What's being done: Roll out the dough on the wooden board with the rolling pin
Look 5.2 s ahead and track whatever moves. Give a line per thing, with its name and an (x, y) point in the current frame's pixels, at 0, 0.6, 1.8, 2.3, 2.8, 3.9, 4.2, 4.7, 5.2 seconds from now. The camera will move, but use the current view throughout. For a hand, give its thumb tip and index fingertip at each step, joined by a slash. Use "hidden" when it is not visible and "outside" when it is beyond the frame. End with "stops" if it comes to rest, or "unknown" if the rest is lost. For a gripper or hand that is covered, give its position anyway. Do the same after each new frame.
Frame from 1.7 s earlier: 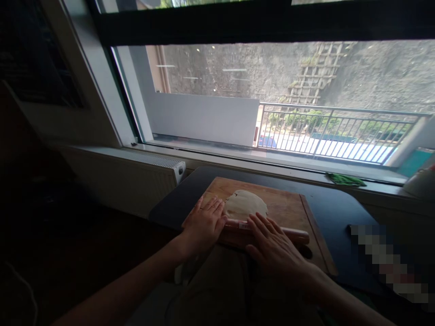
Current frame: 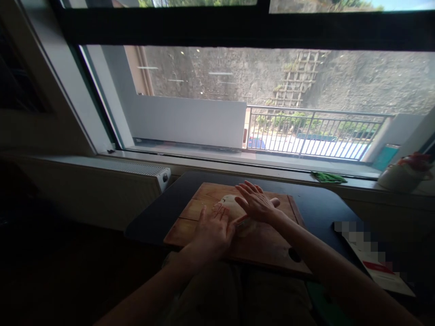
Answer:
wooden rolling pin: (245, 217) (247, 218) (262, 223) (251, 216) (241, 211) (247, 223) (248, 229) (247, 224) (248, 224)
right hand: (238, 200)/(237, 188) (242, 205)/(238, 192) (260, 215)/(253, 202) (247, 203)/(242, 194) (247, 194)/(246, 191) (259, 224)/(259, 211) (260, 250)/(256, 224) (260, 228)/(260, 213) (267, 222)/(268, 207)

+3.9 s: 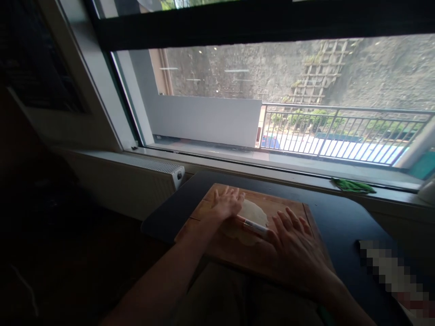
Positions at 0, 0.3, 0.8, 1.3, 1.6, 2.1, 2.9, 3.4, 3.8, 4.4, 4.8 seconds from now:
wooden rolling pin: (257, 230) (257, 238) (257, 232) (257, 232) (256, 233) (249, 209) (240, 199) (240, 202) (240, 201) (241, 195) (244, 200)
left hand: (244, 197)/(240, 190) (236, 214)/(235, 202) (242, 200)/(239, 192) (240, 197)/(236, 192) (237, 204)/(235, 195) (232, 187)/(230, 185) (225, 193)/(223, 194) (223, 196)/(222, 195) (223, 193)/(222, 189) (227, 182)/(225, 186) (235, 197)/(232, 189)
right hand: (270, 235)/(270, 219) (269, 263)/(267, 234) (270, 239)/(271, 221) (278, 233)/(280, 216) (277, 243)/(277, 224) (266, 186)/(267, 192) (239, 180)/(243, 187) (239, 189)/(240, 191) (238, 188)/(240, 188) (245, 182)/(246, 185) (255, 199)/(253, 193)

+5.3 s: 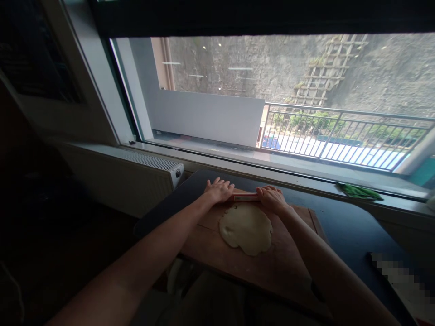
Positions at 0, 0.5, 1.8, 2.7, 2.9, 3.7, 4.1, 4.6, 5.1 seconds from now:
wooden rolling pin: (245, 197) (245, 195) (255, 208) (256, 211) (265, 204) (259, 201) (250, 207) (239, 206) (232, 201)
left hand: (234, 186)/(231, 187) (234, 183)/(231, 186) (250, 199)/(250, 200) (256, 199)/(255, 194) unknown
right hand: (257, 192)/(258, 194) (256, 194)/(257, 193) (270, 205)/(274, 213) (269, 232)/(268, 215) (275, 217)/(276, 209) (272, 198)/(274, 199) (268, 208)/(271, 198) (245, 202)/(245, 195) (231, 191)/(233, 191)

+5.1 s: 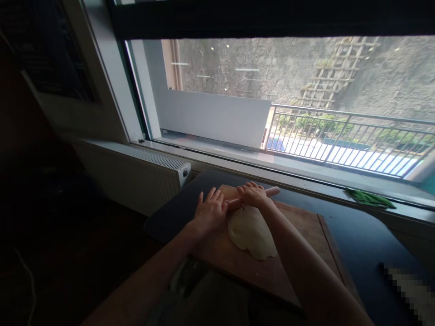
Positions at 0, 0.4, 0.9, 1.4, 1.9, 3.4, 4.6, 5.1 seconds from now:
wooden rolling pin: (239, 202) (241, 215) (234, 212) (229, 206) (253, 205) (264, 201) (279, 231) (275, 228)
left hand: (227, 203)/(225, 197) (232, 225)/(232, 210) (227, 224)/(228, 212) (221, 217)/(219, 209) (243, 200)/(237, 194) (267, 196)/(264, 197) (288, 209)/(285, 203) (280, 210)/(280, 203)
right hand: (239, 192)/(239, 192) (249, 205)/(249, 197) (240, 198)/(240, 196) (229, 193)/(230, 193) (260, 204)/(261, 197) (277, 206)/(278, 204) (298, 270)/(287, 243) (287, 280)/(275, 250)

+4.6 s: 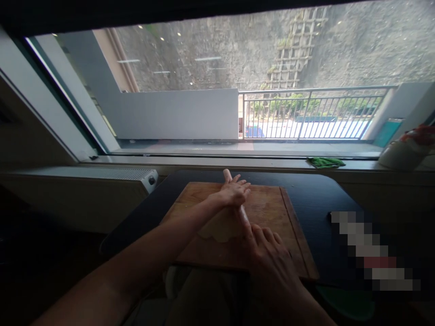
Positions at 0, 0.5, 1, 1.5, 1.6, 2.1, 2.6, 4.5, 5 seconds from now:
wooden rolling pin: (241, 213) (236, 211) (244, 214) (253, 214) (252, 214) (243, 213) (235, 217) (221, 217) (204, 217)
left hand: (250, 190)/(250, 186) (241, 194)/(243, 186) (256, 194)/(256, 191) (268, 193)/(264, 189) (267, 193)/(264, 189) (254, 196)/(252, 193) (238, 199)/(240, 194) unknown
right hand: (254, 243)/(243, 221) (244, 254)/(232, 232) (255, 254)/(243, 230) (267, 253)/(256, 229) (267, 256)/(254, 230) (256, 262)/(242, 242) (251, 267)/(241, 256) (224, 258)/(212, 234) (210, 272)/(193, 252)

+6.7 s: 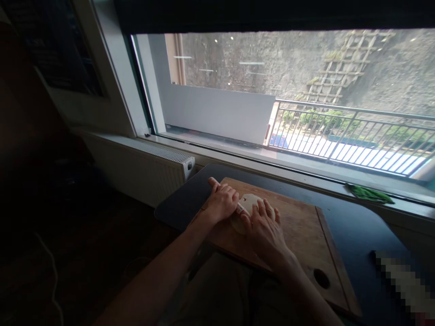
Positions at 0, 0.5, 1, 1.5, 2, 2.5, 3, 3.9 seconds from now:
wooden rolling pin: (235, 204) (231, 204) (221, 215) (225, 210) (228, 202) (223, 213) (226, 209) (240, 220)
left hand: (238, 194)/(237, 197) (234, 191)/(233, 192) (225, 214)/(223, 207) (232, 207)/(230, 203) (244, 192)/(241, 191) (238, 210)/(238, 212) (231, 198)/(227, 205) (243, 205)/(239, 200)
right hand: (245, 215)/(253, 205) (247, 198)/(253, 193) (240, 223)/(244, 210) (247, 210)/(251, 200) (257, 188)/(259, 190) (256, 206)/(261, 199) (255, 218)/(257, 206) (264, 208)/(267, 200)

